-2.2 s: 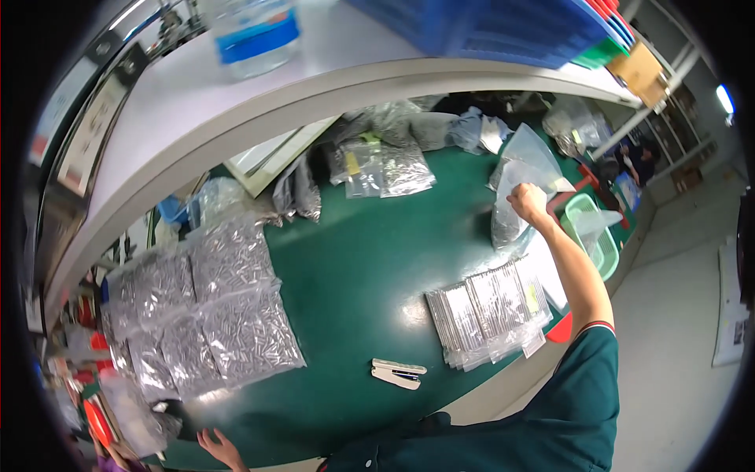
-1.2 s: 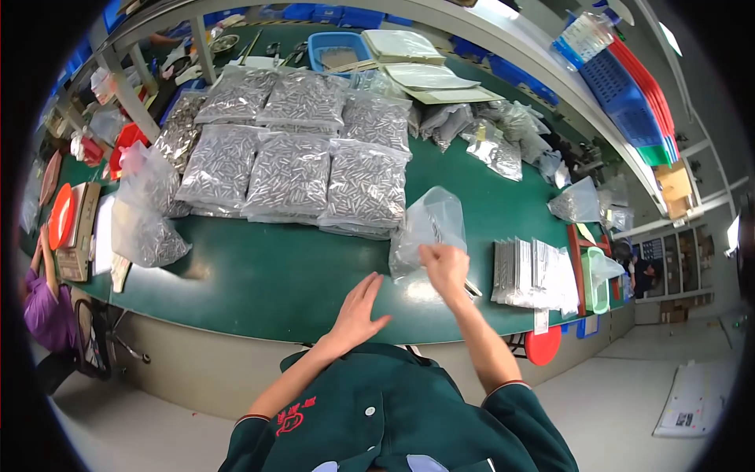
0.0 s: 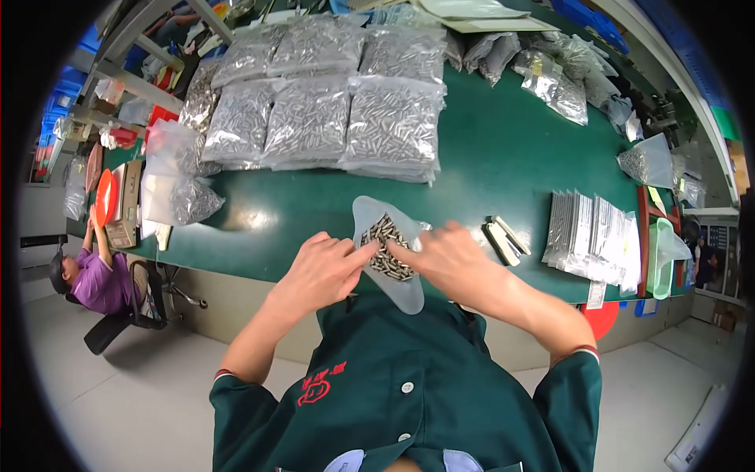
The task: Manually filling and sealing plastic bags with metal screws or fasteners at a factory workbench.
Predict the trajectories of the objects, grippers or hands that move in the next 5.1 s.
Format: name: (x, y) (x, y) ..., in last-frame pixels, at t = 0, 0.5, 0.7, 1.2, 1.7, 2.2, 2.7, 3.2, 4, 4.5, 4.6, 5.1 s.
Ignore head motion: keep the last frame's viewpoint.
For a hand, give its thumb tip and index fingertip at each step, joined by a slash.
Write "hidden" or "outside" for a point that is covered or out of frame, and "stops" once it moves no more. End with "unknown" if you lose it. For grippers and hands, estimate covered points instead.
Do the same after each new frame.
clear plastic bag of metal pins: (388, 250) (400, 251) (394, 251) (393, 272) (393, 275) (394, 277) (392, 276) (391, 271) (389, 263) stops
left hand: (353, 271)/(368, 248) (351, 284)/(341, 277) (352, 283)/(342, 279) (328, 287)/(322, 286) (349, 295)/(341, 252) (354, 293)/(360, 270) (354, 285)/(359, 272) (330, 274)/(340, 277) (338, 239)/(345, 252) (340, 243)/(346, 255) (340, 243)/(346, 254) (342, 236)/(342, 242)
right hand: (428, 265)/(404, 254) (466, 253)/(465, 250) (458, 249)/(459, 249) (458, 291)/(467, 286) (446, 294)/(439, 259) (428, 294)/(425, 269) (423, 287)/(429, 276) (442, 277)/(451, 278) (437, 235)/(433, 248) (430, 236)/(427, 250) (430, 236)/(427, 249) (431, 232)/(430, 243)

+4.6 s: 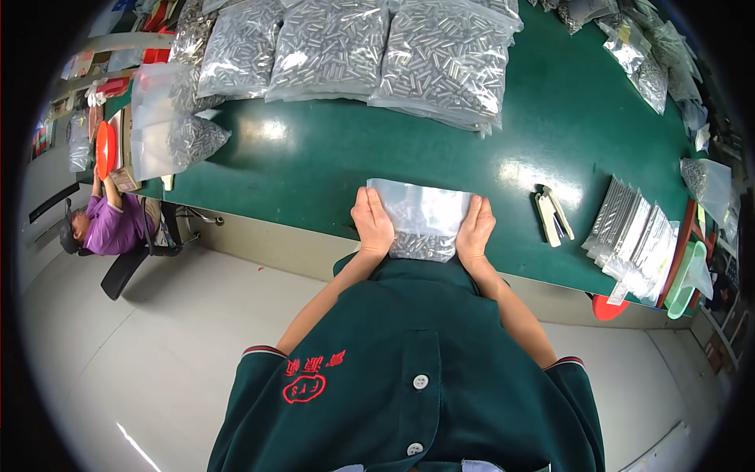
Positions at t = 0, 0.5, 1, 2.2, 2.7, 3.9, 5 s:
left hand: (366, 192)/(372, 204) (369, 185)/(369, 190) (364, 191)/(371, 185) (364, 194)/(368, 192) (362, 199)/(370, 193) (352, 210)/(357, 207) (358, 207)/(365, 202)
right hand: (473, 197)/(466, 210) (475, 193)/(471, 203) (477, 211)/(477, 203) (480, 213)/(479, 212) (482, 206)/(478, 204) (489, 225)/(486, 223) (481, 217)/(482, 228)

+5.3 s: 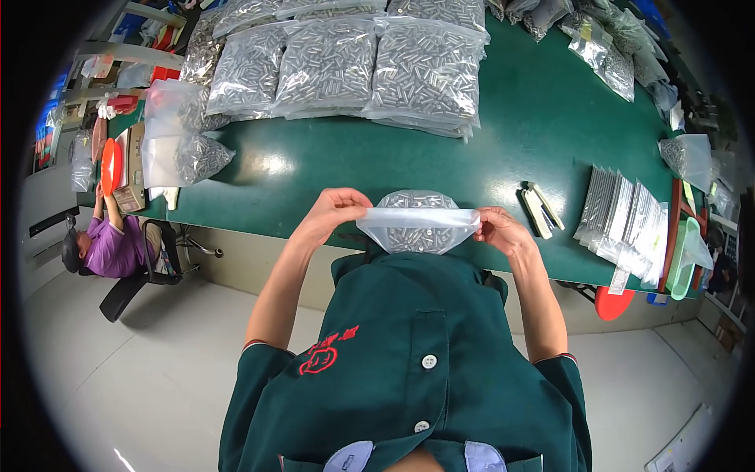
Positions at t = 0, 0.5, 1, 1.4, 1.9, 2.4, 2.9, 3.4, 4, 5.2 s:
cream stapler: (539, 209) (539, 209) (539, 209) (539, 209) (539, 209) (535, 199) (514, 180) (498, 188) (492, 180) (489, 175)
left hand: (361, 214)/(368, 208) (382, 220)/(384, 215) (408, 217)/(404, 213) (417, 217)/(412, 215) (446, 210)/(440, 210) (445, 203)/(440, 203) (454, 206)/(450, 205) (459, 208)/(456, 203) (459, 208)/(458, 202) (471, 226)/(456, 208)
right hand: (472, 213)/(475, 222) (474, 212)/(476, 222) (481, 214)/(477, 217) (472, 213)/(475, 217) (475, 209)/(476, 215) (521, 211)/(551, 198) (500, 183)/(494, 173) (488, 188)/(481, 182) (488, 164)/(481, 173) (480, 153)/(476, 165)

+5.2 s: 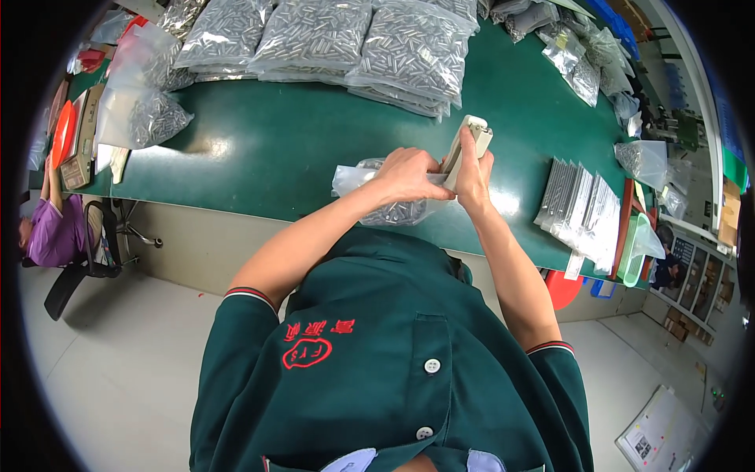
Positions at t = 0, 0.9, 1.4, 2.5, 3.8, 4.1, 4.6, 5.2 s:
clear plastic bag of metal pins: (389, 203) (393, 199) (391, 204) (385, 195) (378, 199) (379, 206) (379, 200) (374, 203)
cream stapler: (466, 152) (453, 150) (432, 148) (435, 148) (395, 142) (395, 143) (395, 140) (365, 139)
left hand: (445, 200)/(427, 184) (398, 182)/(396, 178) (399, 181)/(399, 179) (359, 176)/(365, 170) (361, 177)/(366, 147) (376, 197)/(363, 173) (353, 183)/(347, 174) (336, 177)/(333, 176)
right hand: (460, 130)/(451, 143) (446, 129)/(443, 143) (430, 126)/(424, 143) (433, 124)/(425, 139) (390, 122)/(386, 138) (395, 121)/(388, 137) (398, 115)/(388, 133) (365, 117)/(363, 133)

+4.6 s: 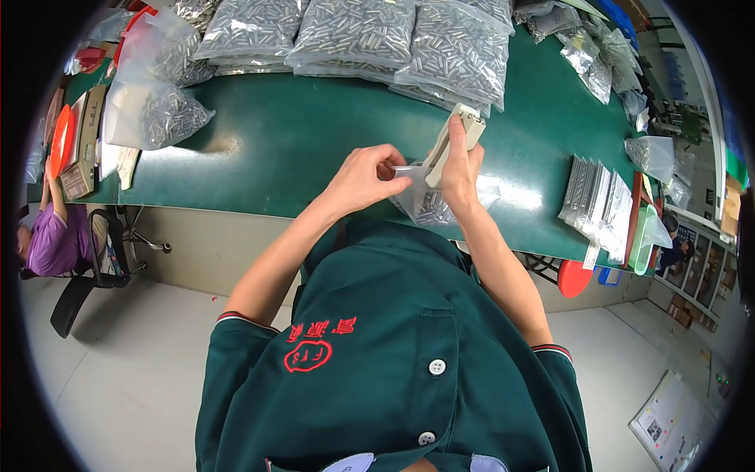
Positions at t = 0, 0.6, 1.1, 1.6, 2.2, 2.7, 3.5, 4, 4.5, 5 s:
clear plastic bag of metal pins: (433, 202) (428, 204) (459, 194) (458, 195) (436, 195) (429, 196) (418, 197) (505, 22) outside outside
cream stapler: (454, 144) (430, 142) (416, 143) (415, 142) (535, 148) (531, 190) stops
left hand: (408, 184)/(397, 174) (388, 178)/(383, 177) (383, 182)/(376, 179) (400, 196)/(387, 180) (409, 231)/(391, 166) (425, 235)/(402, 164) (409, 192)/(392, 198) (491, 9)/outside outside outside
right hand: (452, 117)/(438, 133) (423, 118)/(414, 134) (410, 118)/(400, 137) (414, 113)/(401, 135) (511, 146)/(526, 153) (456, 235)/(485, 173) (438, 200)/(432, 207) (537, 33)/(527, 39) outside (622, 114)/(630, 113)

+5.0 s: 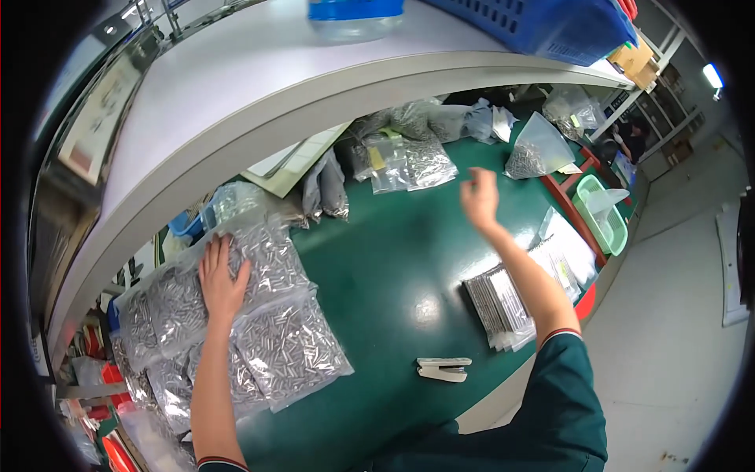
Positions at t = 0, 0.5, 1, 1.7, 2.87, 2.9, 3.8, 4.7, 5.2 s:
clear plastic bag of metal pins: (537, 151) (534, 153) (532, 159) (442, 235) outside outside (333, 468) stops
left hand: (243, 266)/(224, 238) (238, 273)/(220, 243) (246, 271)/(226, 245) (252, 270)/(224, 249) outside outside outside outside outside
right hand: (466, 187)/(471, 174) (541, 151)/(556, 136) (532, 152)/(534, 152) (452, 243)/(453, 240) outside outside (384, 461)/(377, 462) outside/(346, 460) outside/(353, 468)

